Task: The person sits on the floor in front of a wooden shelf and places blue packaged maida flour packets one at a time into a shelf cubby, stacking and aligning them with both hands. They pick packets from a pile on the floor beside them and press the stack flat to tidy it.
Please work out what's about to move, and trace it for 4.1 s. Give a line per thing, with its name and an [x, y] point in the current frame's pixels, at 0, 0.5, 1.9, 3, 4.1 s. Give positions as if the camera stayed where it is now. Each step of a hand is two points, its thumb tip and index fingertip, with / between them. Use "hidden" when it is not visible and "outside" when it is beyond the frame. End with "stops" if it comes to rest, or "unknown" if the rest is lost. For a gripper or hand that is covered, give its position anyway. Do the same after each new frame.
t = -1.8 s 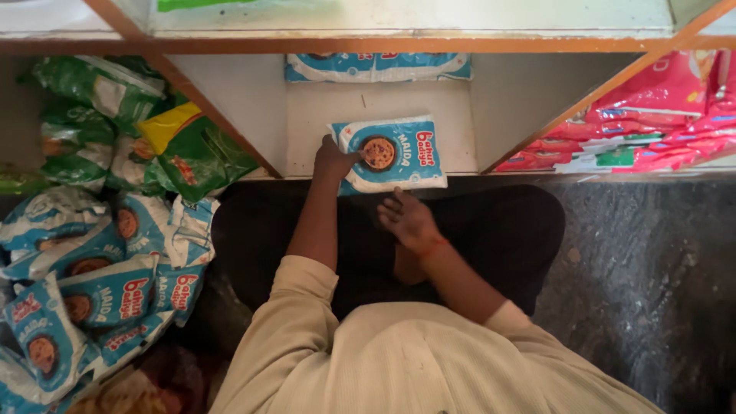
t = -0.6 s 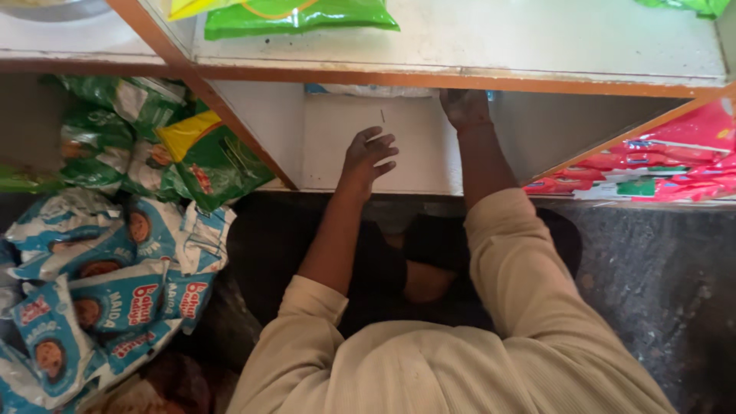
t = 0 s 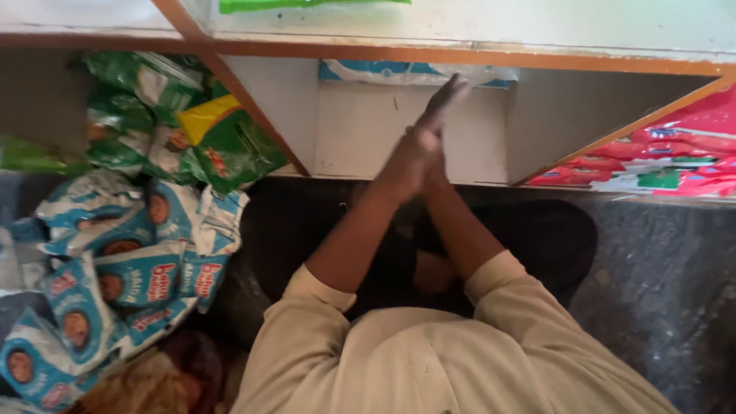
blue maida flour packet: [138, 282] [138, 282] [186, 225] [467, 134] [471, 136]
left hand: [426, 120]/[444, 105] [374, 151]/[390, 121] [139, 268]/[113, 239] [380, 127]/[380, 117] [411, 156]/[413, 146]
right hand: [428, 125]/[418, 103] [385, 185]/[389, 140] [391, 212]/[386, 171] [445, 105]/[473, 76] [438, 132]/[462, 94]

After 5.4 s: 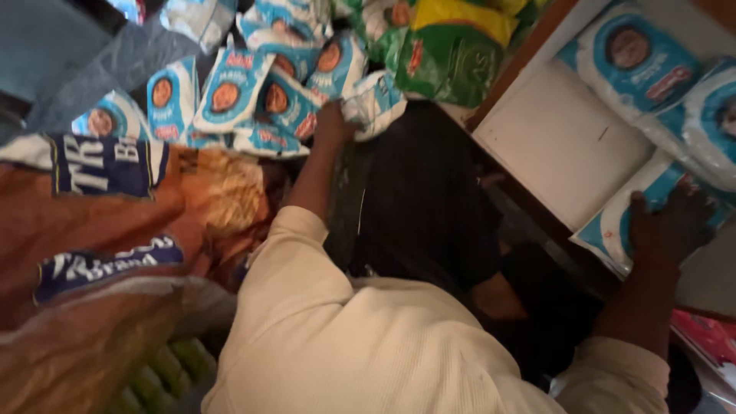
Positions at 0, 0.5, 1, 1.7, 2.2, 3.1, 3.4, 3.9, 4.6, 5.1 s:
blue maida flour packet: [374, 103] [368, 105] [378, 88] [585, 168] [598, 172] [594, 174] [603, 175] [593, 175] [601, 168] [597, 169]
left hand: [364, 123]/[347, 92] [356, 101]/[338, 96] [338, 91]/[339, 80] [540, 178]/[552, 163] [540, 123]/[543, 99] [543, 171]/[536, 170] [530, 217]/[524, 235] [534, 213]/[529, 225] [531, 199]/[524, 212] [553, 225]/[555, 231]
right hand: [636, 192]/[693, 178] [629, 195]/[676, 180] [500, 202]/[538, 147] [567, 159]/[627, 148] [572, 142]/[632, 118] [572, 148]/[611, 133] [598, 97]/[661, 66] [560, 108]/[605, 98] [541, 151]/[603, 127] [563, 156]/[611, 127]

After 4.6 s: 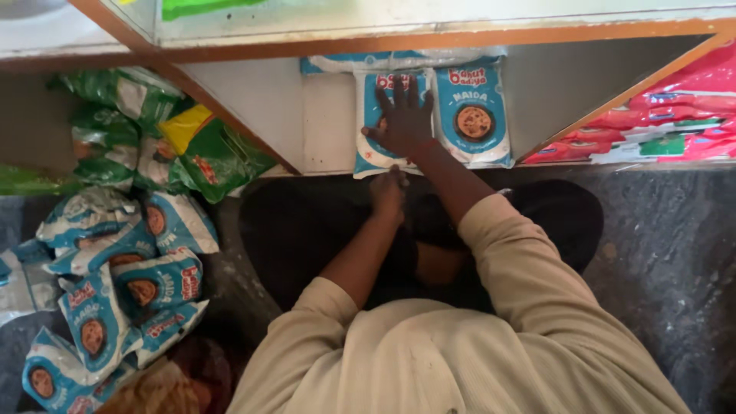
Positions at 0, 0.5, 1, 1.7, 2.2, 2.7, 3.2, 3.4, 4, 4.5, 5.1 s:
blue maida flour packet: [155, 285] [155, 285] [155, 285] [144, 263] [259, 218] [411, 154] [330, 111] [326, 126] stops
left hand: [397, 166]/[403, 177] [424, 170]/[431, 171] [187, 233]/[171, 245] [142, 247]/[132, 248] [220, 184]/[216, 166] [382, 118]/[384, 108] [337, 163]/[352, 151] [339, 162]/[356, 158] [334, 168]/[351, 164] [314, 165]/[339, 146] [312, 165]/[331, 155]
right hand: [364, 134]/[381, 85] [380, 124]/[386, 81] [410, 130]/[412, 108] [406, 124]/[403, 97] [399, 206]/[352, 161] [427, 174]/[415, 148] [358, 142]/[355, 118] [340, 166]/[334, 137] [311, 92]/[318, 58] [306, 122]/[310, 67] [315, 104]/[318, 67]

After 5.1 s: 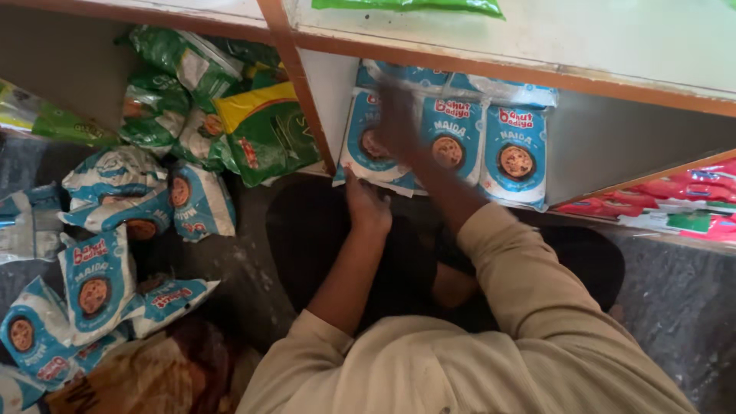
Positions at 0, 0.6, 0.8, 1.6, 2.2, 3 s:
blue maida flour packet: [170, 302] [170, 302] [170, 302] [170, 302] [158, 307] [159, 224]
left hand: [344, 170]/[362, 164] [350, 174]/[353, 168] [353, 177]/[329, 157] [362, 181]/[338, 152] [207, 268]/[198, 272] [110, 241]/[93, 239]
right hand: [364, 113]/[374, 79] [345, 127]/[362, 85] [348, 156]/[360, 113] [357, 146]/[361, 115] [390, 184]/[390, 148] [372, 191]/[376, 158]

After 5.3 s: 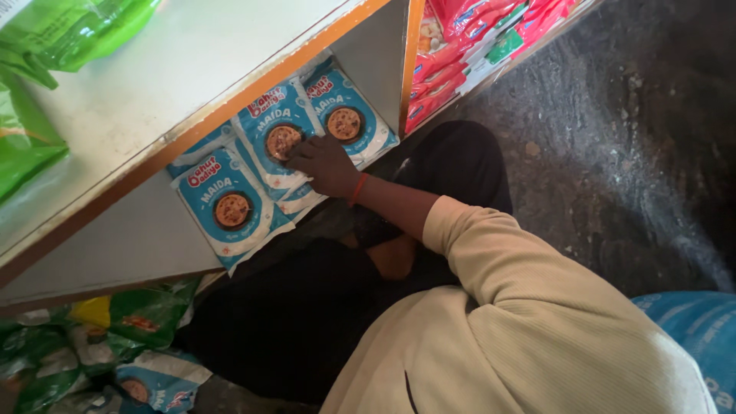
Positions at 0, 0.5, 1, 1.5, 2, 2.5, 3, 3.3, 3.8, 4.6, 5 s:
blue maida flour packet: [279, 136] [279, 134] [279, 135] [282, 135] [281, 135] [288, 145] [293, 149] [297, 149] [276, 152] [277, 166] [280, 167]
right hand: [310, 175]/[289, 165] [308, 176]/[289, 167] [309, 177]/[288, 166] [305, 172]/[301, 160] [306, 171]/[303, 156] [313, 177]/[298, 152] [268, 86]/[248, 80] [259, 111]/[236, 110] [286, 201]/[264, 155] [245, 161]/[213, 136] [279, 99]/[251, 84]

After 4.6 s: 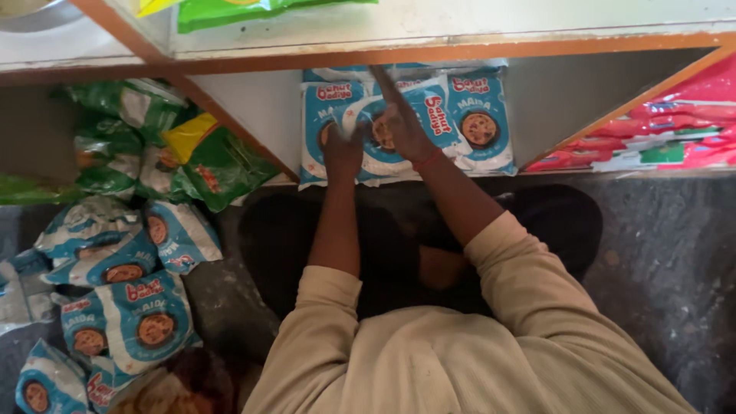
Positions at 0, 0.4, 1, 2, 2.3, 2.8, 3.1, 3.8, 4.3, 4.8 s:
blue maida flour packet: [399, 127] [399, 129] [403, 129] [420, 145] [426, 132] [401, 109] [387, 96] [353, 64] stops
blue maida flour packet: [182, 235] [182, 235] [182, 235] [182, 235] [182, 235] [182, 235] [182, 235] [182, 235] [180, 230] [169, 270]
left hand: [364, 124]/[339, 119] [374, 133]/[350, 120] [333, 110]/[346, 106] [375, 136]/[373, 126] [377, 157]/[372, 132] [286, 114]/[330, 83] [314, 108]/[345, 90] [224, 211]/[225, 209] [215, 231]/[194, 234] [120, 271]/[100, 269]
right hand: [382, 105]/[370, 67] [440, 73]/[423, 46] [347, 141]/[354, 101] [462, 113]/[459, 111] [462, 139]/[466, 115] [412, 15]/outside [373, 40]/[380, 3] [419, 150]/[416, 113] [447, 184]/[451, 155] [381, 237]/[364, 223]

